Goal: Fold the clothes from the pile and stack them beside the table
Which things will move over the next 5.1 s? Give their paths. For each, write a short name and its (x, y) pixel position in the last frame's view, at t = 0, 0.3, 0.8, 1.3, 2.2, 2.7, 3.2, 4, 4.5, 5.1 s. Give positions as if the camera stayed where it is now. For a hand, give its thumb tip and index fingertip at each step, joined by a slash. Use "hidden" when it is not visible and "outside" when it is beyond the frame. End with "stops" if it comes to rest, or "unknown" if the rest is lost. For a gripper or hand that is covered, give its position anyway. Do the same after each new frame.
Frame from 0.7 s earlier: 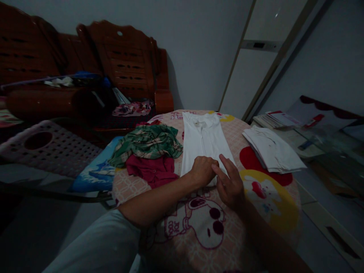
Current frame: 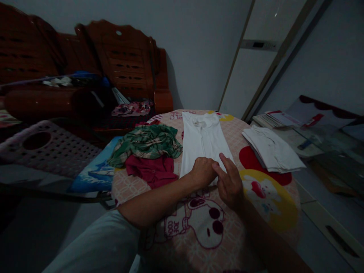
white shirt: (204, 144) (204, 144) (206, 146) (205, 146) (206, 136) (205, 135) (204, 134) (211, 159) (209, 169) (205, 167)
left hand: (217, 169)/(214, 171) (218, 165)/(214, 164) (206, 192)/(209, 181) (204, 182)/(208, 176) (189, 134)/(191, 127) (183, 141)/(182, 137) (194, 154)/(197, 150) (203, 187)/(206, 187) (194, 143)/(195, 142) (196, 147)/(197, 147)
right hand: (223, 179)/(214, 166) (224, 177)/(218, 169) (229, 187)/(223, 176) (231, 179)/(223, 175) (231, 141)/(229, 138) (232, 149)/(231, 145) (222, 155)/(216, 151) (228, 177)/(223, 177) (222, 149)/(219, 148) (212, 142)/(210, 139)

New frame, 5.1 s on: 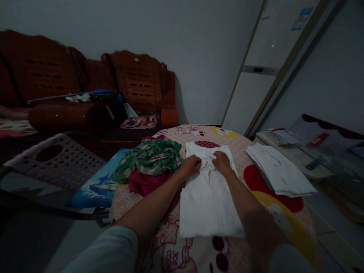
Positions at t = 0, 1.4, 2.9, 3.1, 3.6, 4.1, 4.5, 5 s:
left hand: (200, 164)/(201, 163) (191, 158)/(194, 156) (198, 161)/(200, 154) (196, 162)/(199, 157) (196, 153)/(197, 153) (195, 155)/(201, 151) (205, 154)/(211, 151) (206, 158)/(213, 154)
right hand: (216, 159)/(214, 156) (217, 161)/(215, 159) (206, 171)/(200, 168) (205, 170)/(203, 167) (206, 165)/(210, 170) (211, 166)/(206, 165) (213, 163)/(212, 157) (214, 166)/(215, 157)

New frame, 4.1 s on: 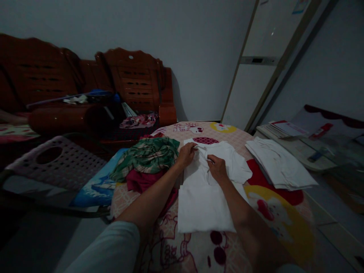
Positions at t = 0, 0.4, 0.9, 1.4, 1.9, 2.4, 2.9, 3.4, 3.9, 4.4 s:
left hand: (193, 151)/(198, 147) (203, 150)/(209, 147) (204, 154)/(211, 150) (193, 147)/(197, 143) (194, 148)/(198, 142) (200, 152)/(202, 152) (201, 152)/(204, 149) (202, 153)/(204, 149) (207, 156)/(210, 155) (208, 157)/(210, 156)
right hand: (209, 161)/(204, 161) (211, 158)/(210, 153) (212, 162)/(214, 153) (212, 162)/(214, 154) (213, 161)/(214, 151) (211, 167)/(206, 167) (210, 169)/(204, 171) (212, 172)/(212, 174) (215, 161)/(214, 157) (217, 159)/(216, 156)

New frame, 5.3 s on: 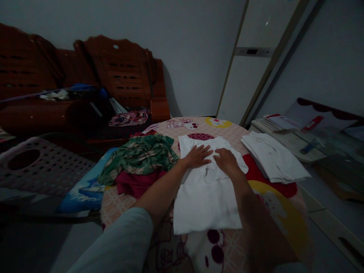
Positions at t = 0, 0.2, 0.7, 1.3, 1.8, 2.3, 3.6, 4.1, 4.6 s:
left hand: (210, 161)/(213, 151) (211, 162)/(214, 153) (210, 162)/(214, 154) (209, 158)/(214, 152) (210, 160)/(215, 152) (211, 161)/(215, 152) (213, 157)/(213, 150) (207, 150)/(207, 146) (196, 145)/(199, 140)
right hand: (215, 155)/(215, 152) (222, 148)/(220, 145) (212, 154)/(210, 148) (215, 154)/(216, 147) (240, 161)/(239, 159) (241, 158)/(240, 158) (235, 149)/(233, 147) (211, 152)/(209, 150) (217, 162)/(217, 160)

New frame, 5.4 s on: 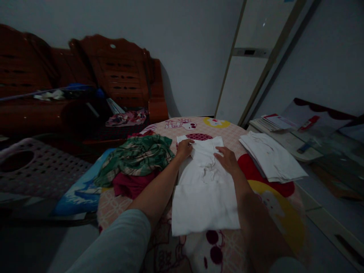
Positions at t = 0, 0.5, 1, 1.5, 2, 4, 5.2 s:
left hand: (189, 147)/(193, 142) (196, 147)/(197, 140) (211, 140)/(211, 138) (207, 142)/(212, 142) (204, 137)/(206, 132) (199, 160)/(201, 152) (200, 161)/(202, 153)
right hand: (214, 155)/(213, 149) (208, 161)/(208, 152) (208, 161)/(208, 153) (208, 160)/(209, 150) (207, 161)/(208, 151) (206, 165)/(205, 154) unknown

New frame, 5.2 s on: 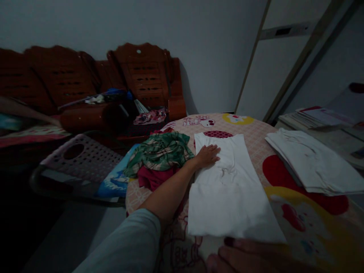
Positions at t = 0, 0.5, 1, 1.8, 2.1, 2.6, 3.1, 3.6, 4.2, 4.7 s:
white shirt: (226, 179) (224, 181) (225, 184) (223, 182) (223, 183) (223, 176) (227, 167) (221, 158) stops
left hand: (217, 159)/(219, 150) (231, 183)/(229, 182) (231, 195)/(229, 186) (220, 197)/(222, 188) (216, 195)/(221, 188) (211, 175)/(214, 173) (210, 143)/(215, 142) (206, 136)/(209, 134) (211, 139)/(214, 134) (214, 151)/(214, 141)

